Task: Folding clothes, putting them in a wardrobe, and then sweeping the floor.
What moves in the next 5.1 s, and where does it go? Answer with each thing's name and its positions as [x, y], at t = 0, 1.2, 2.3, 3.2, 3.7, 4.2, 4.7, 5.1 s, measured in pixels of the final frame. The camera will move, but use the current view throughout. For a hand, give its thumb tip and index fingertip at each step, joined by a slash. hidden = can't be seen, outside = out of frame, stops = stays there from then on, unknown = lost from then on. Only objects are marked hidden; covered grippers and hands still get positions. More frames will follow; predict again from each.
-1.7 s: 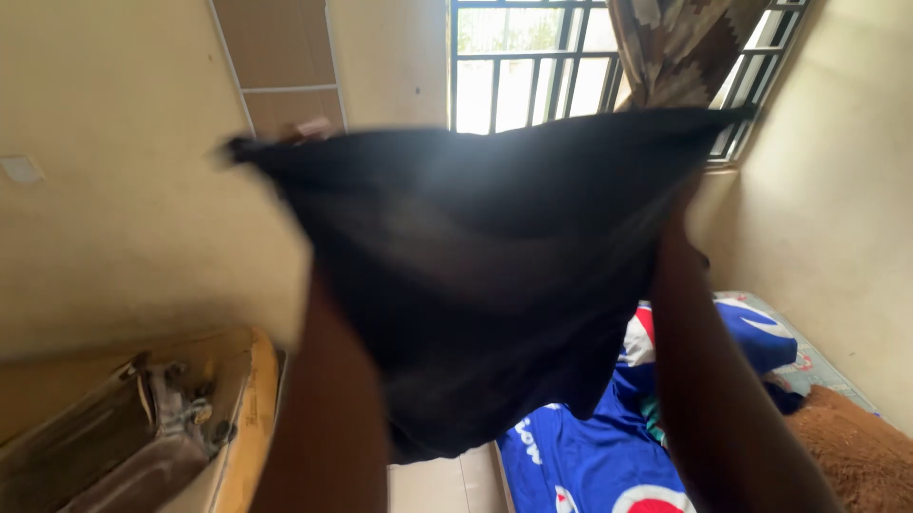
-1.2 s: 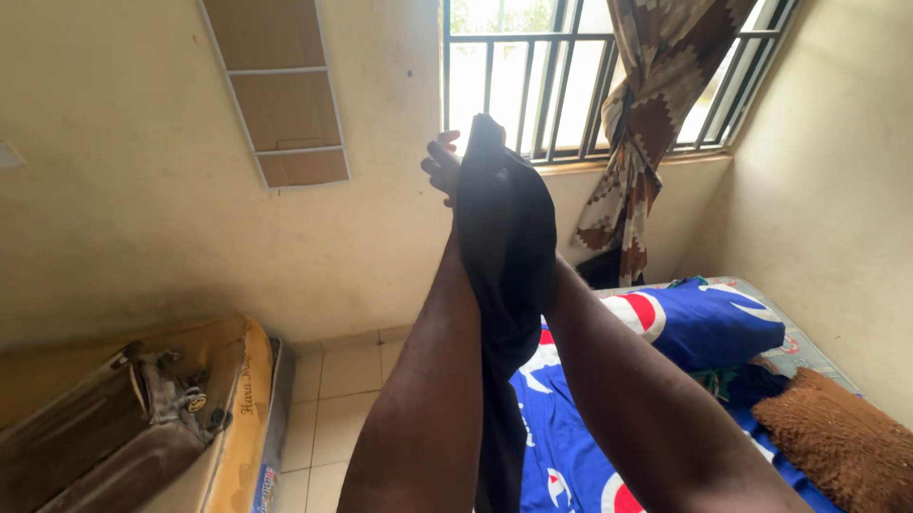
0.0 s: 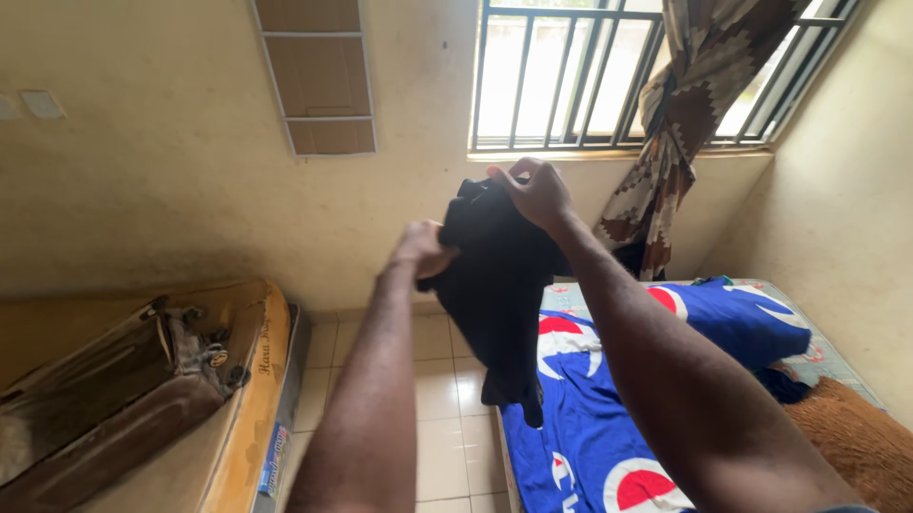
black garment: [496, 285] [454, 268] [465, 323] [410, 280] [362, 287] [216, 328] outside outside
left hand: [460, 249]/[455, 235] [454, 170]/[435, 168] [481, 254]/[483, 257] [377, 295]/[397, 320] [329, 287]/[363, 294] [98, 384]/[159, 340] outside unknown
right hand: [501, 160]/[511, 173] [464, 219]/[459, 190] [472, 272]/[462, 228] [436, 231]/[421, 212] [400, 237]/[386, 244] [272, 259]/[250, 295] outside outside

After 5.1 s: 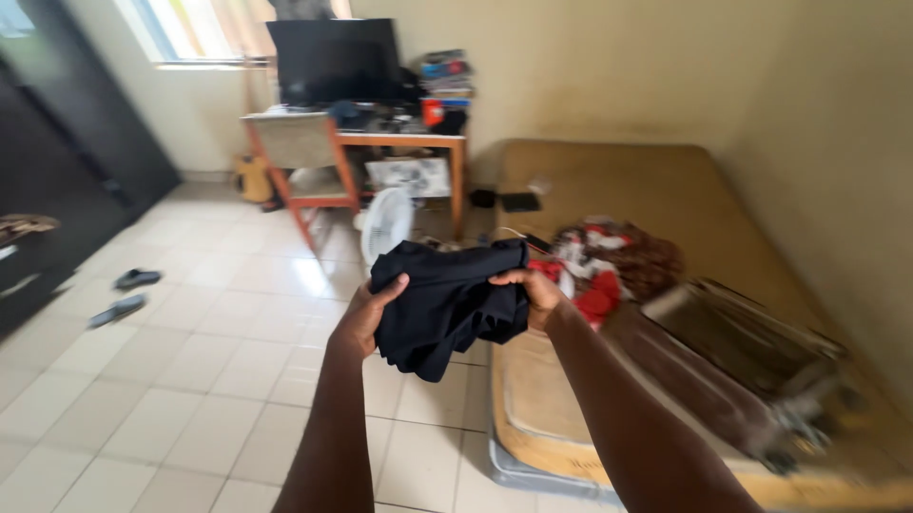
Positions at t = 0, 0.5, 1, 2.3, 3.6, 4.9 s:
black garment: [447, 302] [324, 253] [289, 252] [211, 137] [186, 61] [132, 52]
left hand: [403, 273]/[411, 268] [275, 242]/[279, 244] [241, 249]/[249, 251] [172, 128]/[180, 130] [161, 51]/[167, 58] [79, 43]/[86, 47]
right hand: [493, 276]/[485, 272] [351, 221]/[340, 222] [305, 214]/[300, 220] [244, 114]/[237, 119] [200, 58]/[200, 56] [139, 40]/[132, 46]

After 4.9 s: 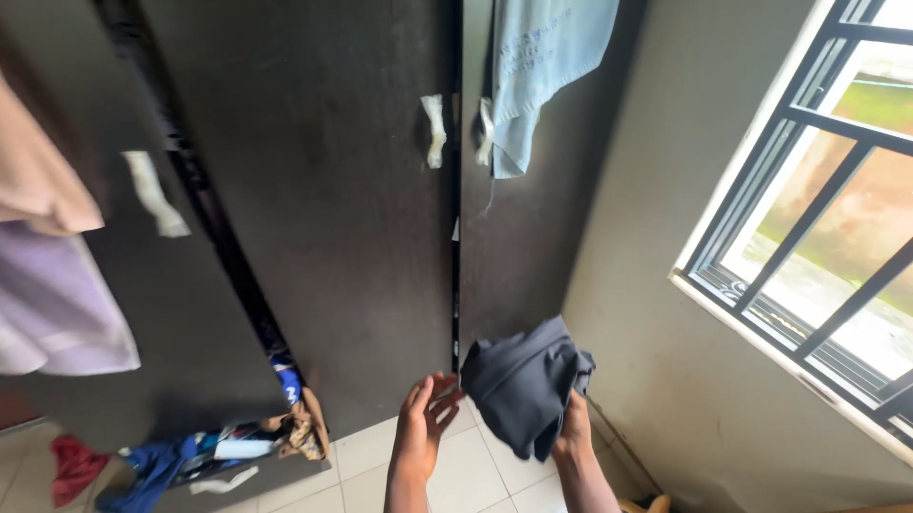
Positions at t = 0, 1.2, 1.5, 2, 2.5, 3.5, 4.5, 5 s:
black garment: [525, 385] [617, 290] [599, 294] [526, 264] [518, 303] [493, 309] [447, 210] [368, 110]
dark wooden wardrobe door: [335, 207] [392, 177] [386, 198] [353, 196] [322, 216] [211, 214] [204, 176] [204, 176]
left hand: [427, 376]/[441, 372] [493, 174]/[494, 183] [476, 182]/[479, 192] [434, 189]/[443, 203] [377, 235]/[382, 243] [350, 330]/[346, 328] [423, 228]/[404, 230] [342, 109]/[323, 106]
right hand: [558, 372]/[538, 361] [644, 292]/[629, 286] [622, 296]/[607, 291] [539, 264]/[525, 262] [525, 295]/[509, 294] [498, 301]/[483, 303] [443, 214]/[430, 212] [377, 105]/[386, 92]

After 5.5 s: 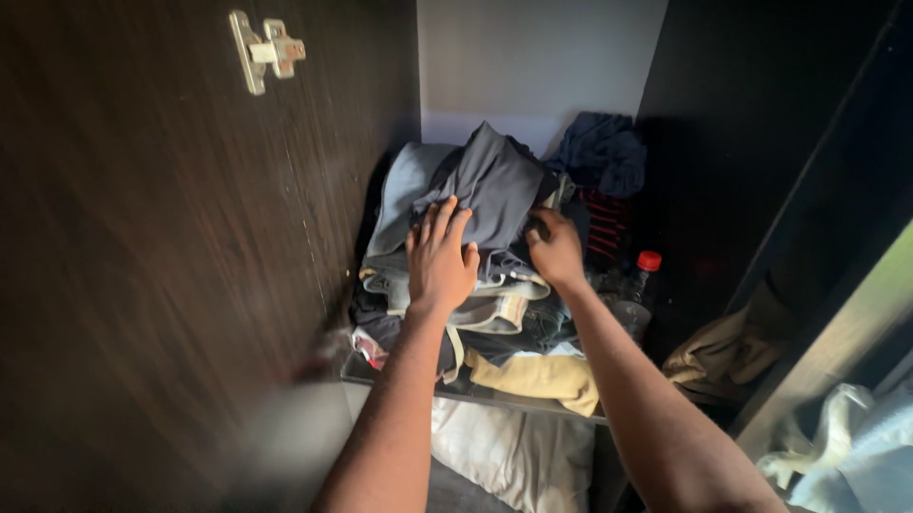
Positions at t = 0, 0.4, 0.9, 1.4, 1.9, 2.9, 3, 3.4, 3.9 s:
black garment: [489, 192] [487, 195] [468, 190] [468, 190] [468, 190] [468, 190] [468, 190] [468, 190] hidden
dark wooden wardrobe door: [150, 256] [150, 256] [150, 256] [150, 256] [150, 256] outside outside outside outside
left hand: [471, 250]/[465, 213] [465, 250]/[457, 216] [441, 348]/[417, 319] outside outside outside outside outside outside
right hand: [532, 232]/[534, 211] [551, 244]/[550, 223] [563, 319]/[568, 290] outside outside outside outside outside outside

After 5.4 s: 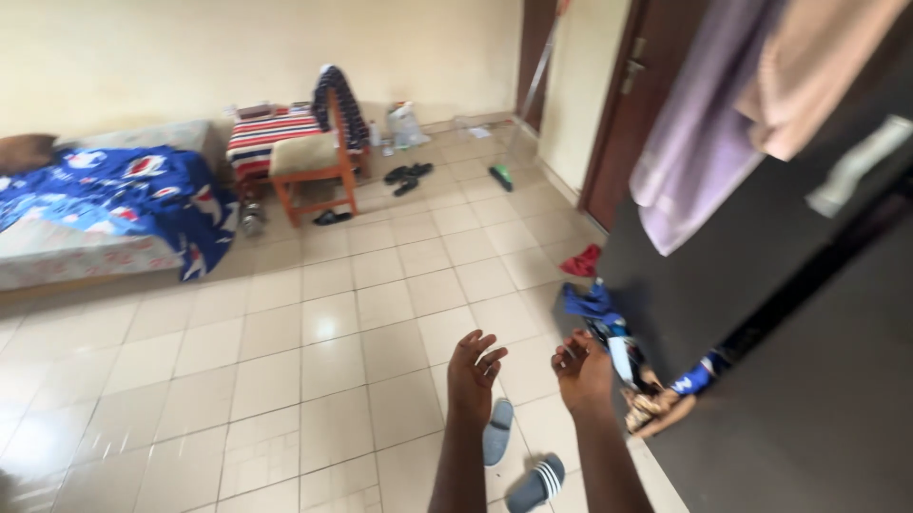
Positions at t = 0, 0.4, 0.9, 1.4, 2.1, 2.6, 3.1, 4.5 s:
navy plaid shirt: [340, 107] [340, 107] [340, 107] [340, 107] [340, 107] [340, 107] [340, 107] [362, 119]
left hand: [474, 344]/[480, 335] [351, 336]/[364, 321] [272, 278]/[282, 269] [240, 225]/[250, 219] [285, 154]/[296, 155] [312, 141]/[320, 143] [331, 120]/[338, 123] [347, 120]/[355, 126]
right hand: [579, 340]/[578, 336] [441, 308]/[433, 305] [332, 245]/[324, 245] [294, 210]/[288, 212] [329, 150]/[327, 150] [349, 126]/[346, 126] [366, 108]/[363, 108] [370, 63]/[368, 65]

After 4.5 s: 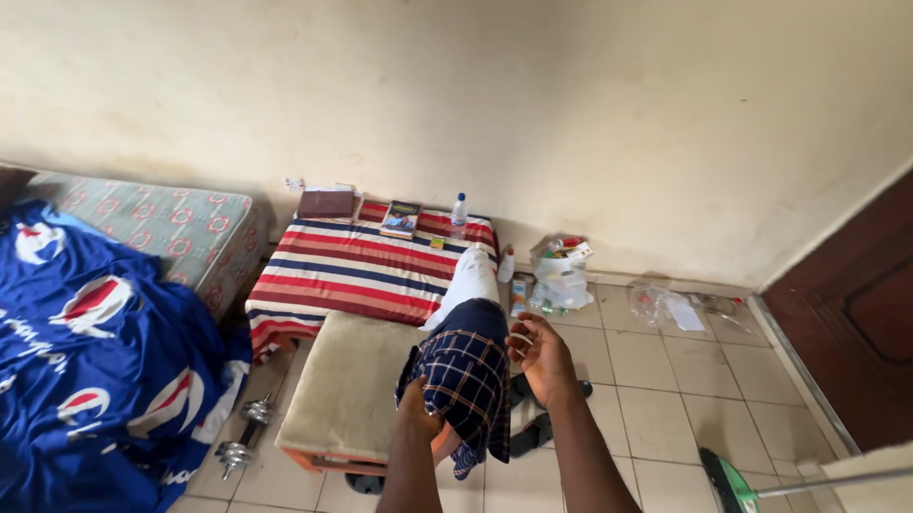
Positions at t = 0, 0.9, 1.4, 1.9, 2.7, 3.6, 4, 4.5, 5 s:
navy plaid shirt: [461, 382] [432, 364] [316, 416] outside outside hidden hidden hidden hidden
left hand: [425, 376]/[439, 383] [432, 345]/[432, 341] [243, 386]/[243, 377] [184, 503]/[173, 487] outside unknown
right hand: [530, 324]/[522, 319] [510, 340]/[503, 335] [478, 399]/[472, 390] [439, 439]/[434, 431] outside unknown

